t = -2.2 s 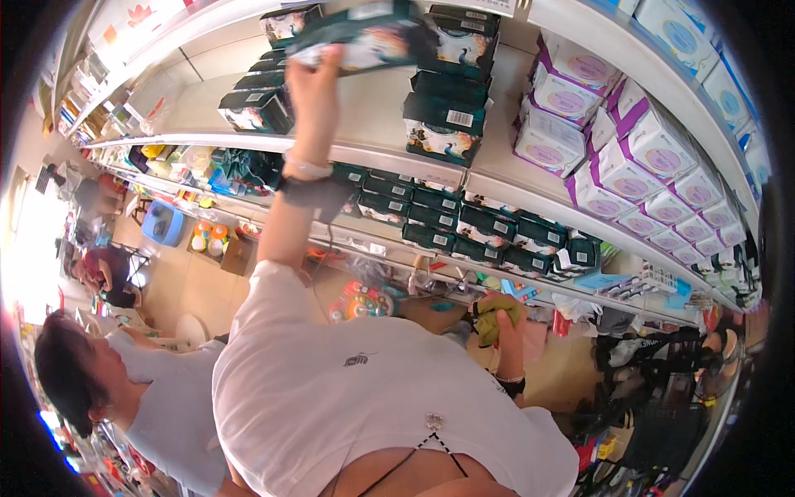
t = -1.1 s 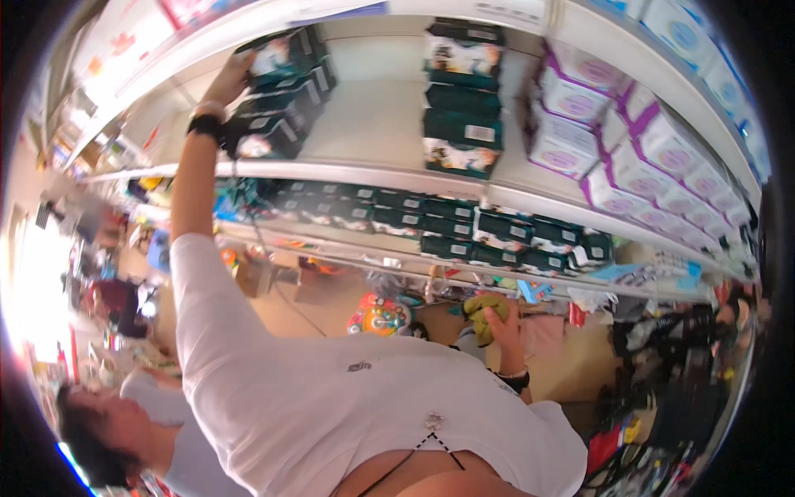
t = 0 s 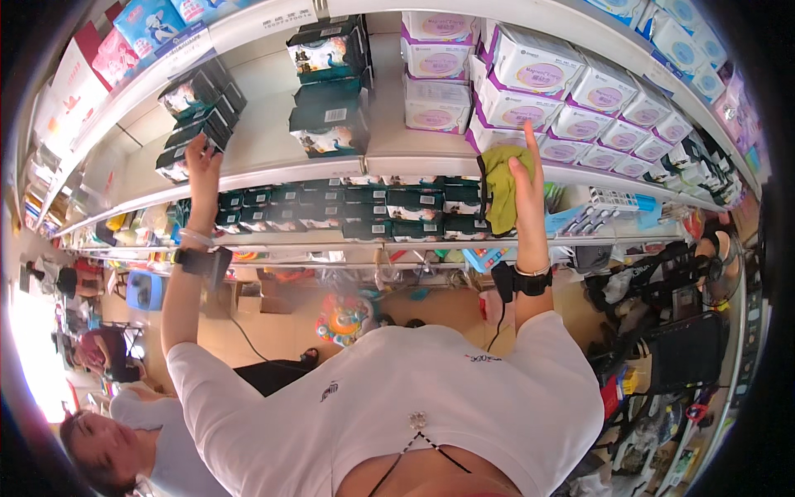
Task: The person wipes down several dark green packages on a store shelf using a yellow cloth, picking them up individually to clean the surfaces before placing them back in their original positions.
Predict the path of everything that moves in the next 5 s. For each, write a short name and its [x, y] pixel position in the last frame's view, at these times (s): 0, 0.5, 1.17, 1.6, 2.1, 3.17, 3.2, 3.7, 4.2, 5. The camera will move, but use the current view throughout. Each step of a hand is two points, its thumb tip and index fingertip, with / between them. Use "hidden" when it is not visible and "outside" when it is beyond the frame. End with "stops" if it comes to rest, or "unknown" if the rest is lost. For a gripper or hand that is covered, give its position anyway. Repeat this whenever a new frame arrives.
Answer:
yellow cloth: [502, 186] [495, 273] [515, 325] [510, 321] [501, 321] [482, 303] [479, 303] [506, 296] [400, 249] [364, 321]
dark green package: hidden hidden hidden hidden hidden [312, 206] [311, 210] [331, 259] [307, 302] [364, 299]
left hand: [217, 154]/[201, 135] [322, 232]/[311, 216] [339, 165]/[323, 158] [333, 156]/[325, 148] [322, 167]/[310, 154] [297, 208]/[292, 205] [298, 211]/[293, 208] [315, 261]/[315, 257] [296, 302]/[296, 297] [376, 325]/[379, 321]
right hand: [515, 161]/[528, 127] [504, 248]/[497, 242] [533, 310]/[528, 306] [525, 305]/[521, 301] [516, 304]/[512, 303] [490, 284]/[488, 281] [487, 285]/[485, 281] [516, 268]/[535, 255] [403, 236]/[411, 202] [363, 327]/[373, 300]

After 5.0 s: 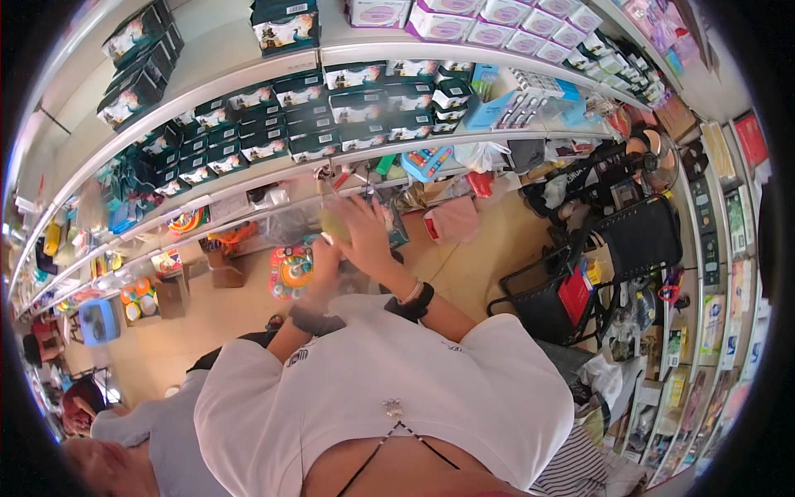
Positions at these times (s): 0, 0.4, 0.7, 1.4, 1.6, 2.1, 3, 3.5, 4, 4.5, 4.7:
yellow cloth: [335, 225] [333, 221] [373, 203] [481, 40] [523, 11] [325, 155] [321, 212] [323, 218] [422, 201] [402, 202] [389, 208]
dark green package: [325, 214] [317, 219] [356, 236] [319, 235] [323, 228] [325, 205] [301, 205] [293, 213] [372, 188] [360, 196] [346, 214]
left hand: [345, 237]/[346, 234] [349, 239]/[338, 225] [358, 253]/[347, 227] [321, 252]/[304, 233] [321, 247]/[304, 228] [330, 227]/[308, 203] [302, 229]/[285, 220] [294, 241]/[277, 226] outside [348, 214]/[320, 155] [348, 224]/[311, 187]
right hand: [336, 234]/[341, 198] [338, 229]/[341, 207] [367, 214]/[368, 198] [481, 27]/outside outside [329, 167]/[323, 119] [329, 227]/[334, 184] [317, 230]/[331, 168] [423, 186]/[419, 158] [398, 188]/[402, 162] [385, 200]/[391, 175]

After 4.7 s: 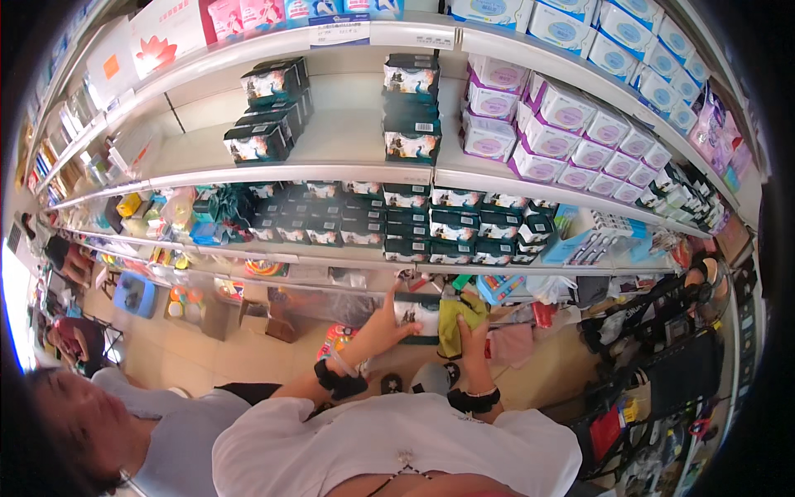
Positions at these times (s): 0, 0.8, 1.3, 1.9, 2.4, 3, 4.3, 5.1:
yellow cloth: [460, 322] [478, 285] [507, 290] [491, 283] [489, 280] [487, 277] [494, 276] [494, 278]
dark green package: [420, 317] [428, 241] [237, 112] [246, 100] [249, 101] [260, 93] stops
left hand: [420, 326]/[398, 284] [416, 253]/[387, 205] [222, 113]/[216, 109] [249, 110]/[221, 87] [257, 107]/[220, 87] [348, 230]/[356, 216] [291, 256]/[282, 240] [324, 241]/[331, 220]
right hand: [458, 314]/[468, 293] [477, 247]/[463, 235] [516, 261]/[501, 255] [499, 262]/[484, 253] unknown

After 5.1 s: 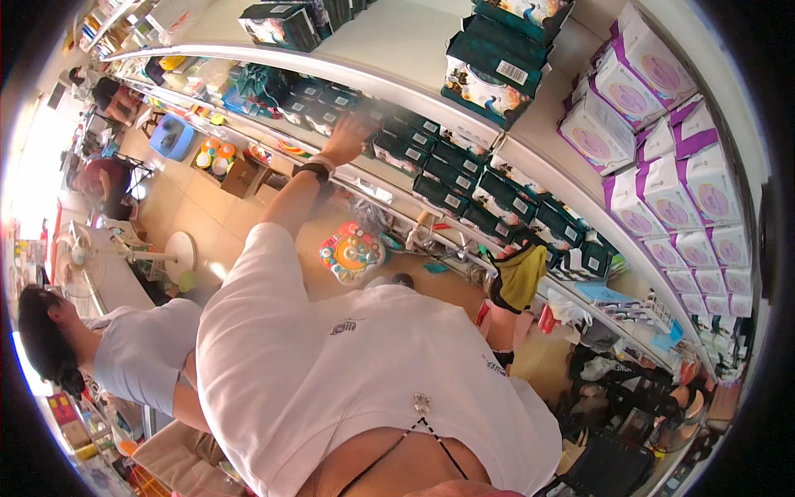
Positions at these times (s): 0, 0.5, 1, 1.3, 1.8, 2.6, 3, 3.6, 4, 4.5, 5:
yellow cloth: [518, 277] [512, 288] [501, 301] [459, 277] [390, 338] [454, 320] [474, 347] [367, 351] [351, 367] [390, 371] [392, 363]
dark green package: hidden [405, 135] [387, 148] [419, 251] [397, 299] [418, 289] [390, 286] [374, 318] [364, 313] [382, 354] [361, 362]
left hand: [361, 142]/[376, 122] [394, 157]/[402, 144] [385, 169]/[372, 152] [391, 262]/[381, 225] [380, 317]/[378, 291] [394, 338]/[410, 288] [372, 309]/[374, 275] [372, 335]/[380, 314] [373, 344]/[380, 328] [374, 359]/[387, 344] [352, 360]/[360, 350]
right hand: [530, 259]/[527, 243] [528, 279]/[522, 257] [522, 279]/[520, 261] [462, 262]/[481, 208] [384, 330]/[419, 292] [476, 318]/[486, 295] [496, 361]/[502, 319] [378, 356]/[364, 327] [358, 366]/[354, 337] [387, 361]/[392, 342] [392, 355]/[383, 332]

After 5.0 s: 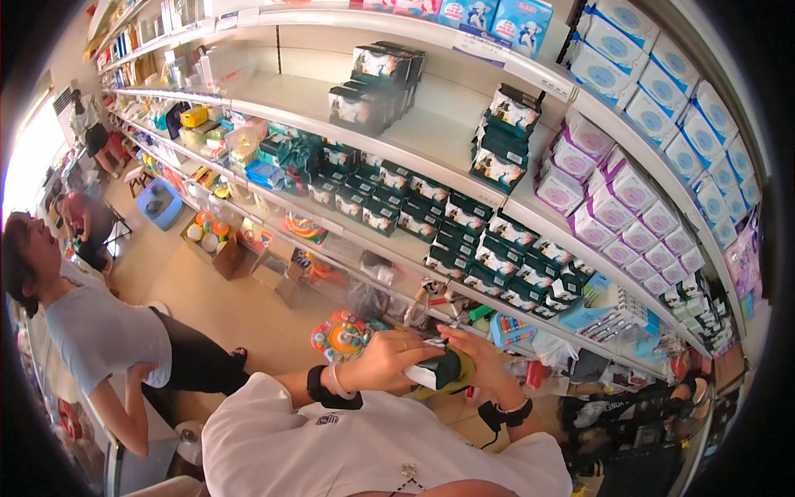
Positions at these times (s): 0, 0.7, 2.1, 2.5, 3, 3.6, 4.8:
yellow cloth: [455, 373] [438, 358] [450, 264] [459, 268] [473, 289] [441, 299] [445, 326]
dark green package: [435, 369] [415, 304] [369, 71] hidden hidden hidden hidden
left hand: [425, 371]/[440, 350] [398, 308]/[389, 288] [334, 50]/[340, 47] [337, 45]/[338, 47] [307, 77]/[292, 63] [284, 360]/[284, 361] [297, 324]/[301, 325]
right hand: [448, 372]/[450, 339] [453, 327]/[453, 298] [451, 253]/[460, 229] [458, 259]/[469, 239] [474, 276]/[482, 259] [443, 281]/[449, 269] [450, 312]/[459, 302]

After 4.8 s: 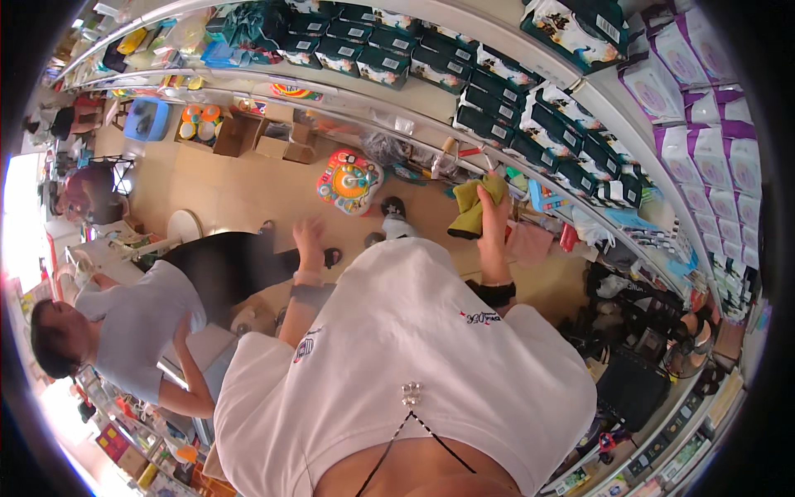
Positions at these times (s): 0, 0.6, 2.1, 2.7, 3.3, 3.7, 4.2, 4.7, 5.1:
yellow cloth: [476, 205] [455, 126] [438, 156] [436, 107] [451, 98] [414, 134] [413, 162] [436, 187] [477, 115]
dark green package: hidden hidden [375, 138] [387, 141] [356, 126] [356, 132] [371, 152] [402, 157] [413, 167]
left hand: [306, 213]/[311, 209] [327, 180]/[331, 174] [340, 135]/[377, 116] [363, 144]/[379, 87] [299, 119]/[354, 94] [302, 121]/[350, 92] [382, 180]/[333, 86] [424, 193]/[360, 89] [406, 210]/[367, 96]
right hand: [482, 189]/[493, 174] [457, 130]/[462, 104] [424, 147]/[427, 122] [403, 96]/[425, 25] [463, 83]/[462, 54] [410, 159]/[407, 90] [396, 177]/[398, 134] [422, 192]/[416, 169] [482, 102]/[466, 102]

